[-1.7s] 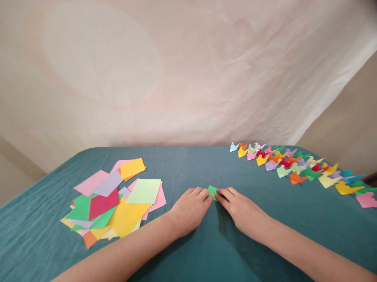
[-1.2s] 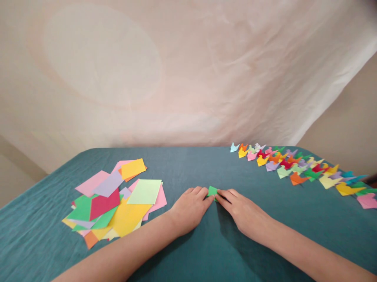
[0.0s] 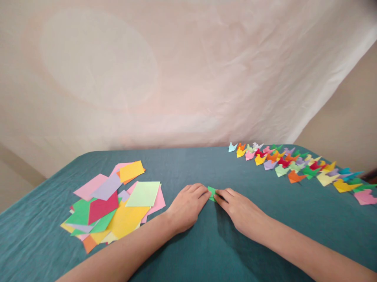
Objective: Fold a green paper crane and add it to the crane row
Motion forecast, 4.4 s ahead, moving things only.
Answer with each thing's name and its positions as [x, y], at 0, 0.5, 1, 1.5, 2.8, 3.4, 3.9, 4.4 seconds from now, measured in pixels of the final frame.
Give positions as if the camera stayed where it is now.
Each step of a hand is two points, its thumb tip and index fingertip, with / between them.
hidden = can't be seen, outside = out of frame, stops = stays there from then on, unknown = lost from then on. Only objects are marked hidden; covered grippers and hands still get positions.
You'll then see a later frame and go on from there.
small folded green paper: [212, 193] [211, 193] [213, 194] [212, 191] [211, 194] [209, 196] [207, 203] [207, 198]
right hand: [227, 204]/[215, 200] [225, 203]/[216, 201] [230, 202]/[217, 203] [222, 203]/[212, 201] [226, 200]/[216, 198] [217, 206]/[211, 199] stops

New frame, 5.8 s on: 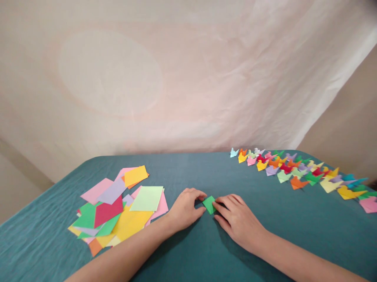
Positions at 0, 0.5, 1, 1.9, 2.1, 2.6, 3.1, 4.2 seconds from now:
left hand: [203, 209]/[208, 200] [204, 212]/[210, 204] [206, 211]/[211, 210] [210, 206]/[212, 209] [210, 206]/[212, 209] [211, 206]/[212, 208] [212, 201]/[211, 205] [209, 201]/[212, 200]
right hand: [217, 215]/[212, 208] [216, 216]/[211, 209] [218, 211]/[210, 207] [218, 206]/[212, 208] [218, 207]/[212, 208] [218, 207]/[211, 206] [219, 207]/[211, 207] [228, 214]/[214, 212]

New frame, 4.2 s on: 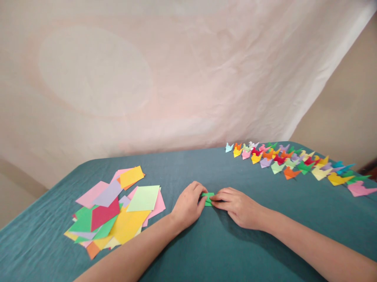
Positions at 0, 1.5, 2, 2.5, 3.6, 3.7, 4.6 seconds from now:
left hand: [206, 197]/[208, 196] [211, 215]/[212, 202] [209, 215]/[211, 201] [207, 218]/[211, 201] [208, 222]/[210, 203] [208, 222]/[210, 203] [207, 217]/[208, 202]

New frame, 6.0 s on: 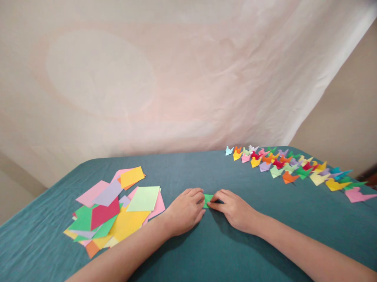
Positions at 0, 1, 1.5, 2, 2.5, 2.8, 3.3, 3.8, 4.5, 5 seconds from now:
left hand: [207, 212]/[206, 207] [207, 209]/[208, 205] [208, 211]/[211, 206] [206, 206]/[209, 202] [205, 206]/[209, 203] [204, 207]/[208, 203] [207, 207]/[209, 192] [207, 206]/[212, 190] [208, 209]/[211, 199] [204, 204]/[204, 207]
right hand: [216, 210]/[207, 207] [216, 210]/[205, 207] [218, 211]/[206, 207] [220, 211]/[209, 211] [221, 209]/[211, 213] [226, 203]/[216, 211] [214, 207]/[212, 198] [215, 207]/[211, 194] [217, 202]/[216, 206] [216, 206]/[215, 212]

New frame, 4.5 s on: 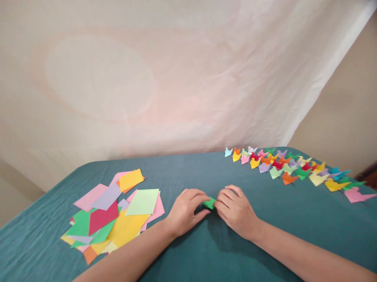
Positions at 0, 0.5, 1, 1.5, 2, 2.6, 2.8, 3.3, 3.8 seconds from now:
left hand: [208, 212]/[211, 201] [204, 206]/[205, 210] [207, 208]/[207, 211] [209, 212]/[209, 212] [207, 211]/[208, 213] [207, 204]/[207, 208] stops
right hand: [217, 204]/[216, 208] [216, 208]/[215, 214] [215, 205]/[216, 211] [216, 206]/[217, 208] [216, 207]/[217, 206] [216, 207]/[214, 208] [216, 207]/[214, 209] [220, 207]/[209, 209] [220, 213]/[209, 211]

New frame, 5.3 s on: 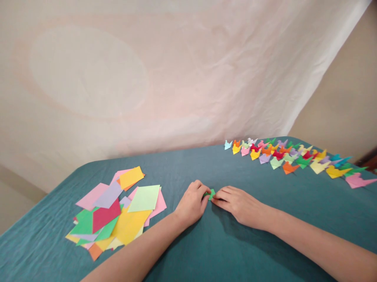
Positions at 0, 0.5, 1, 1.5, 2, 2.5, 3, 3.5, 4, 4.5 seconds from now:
left hand: [208, 197]/[212, 195] [208, 196]/[211, 193] [207, 197]/[209, 191] [207, 196]/[208, 190] [205, 196]/[204, 187] [204, 208]/[211, 200] [203, 206]/[207, 200] [206, 209]/[211, 201] [207, 207]/[212, 201] [203, 205]/[206, 200]
right hand: [221, 206]/[212, 205] [221, 205]/[214, 205] [229, 197]/[216, 203] [223, 204]/[210, 202] stops

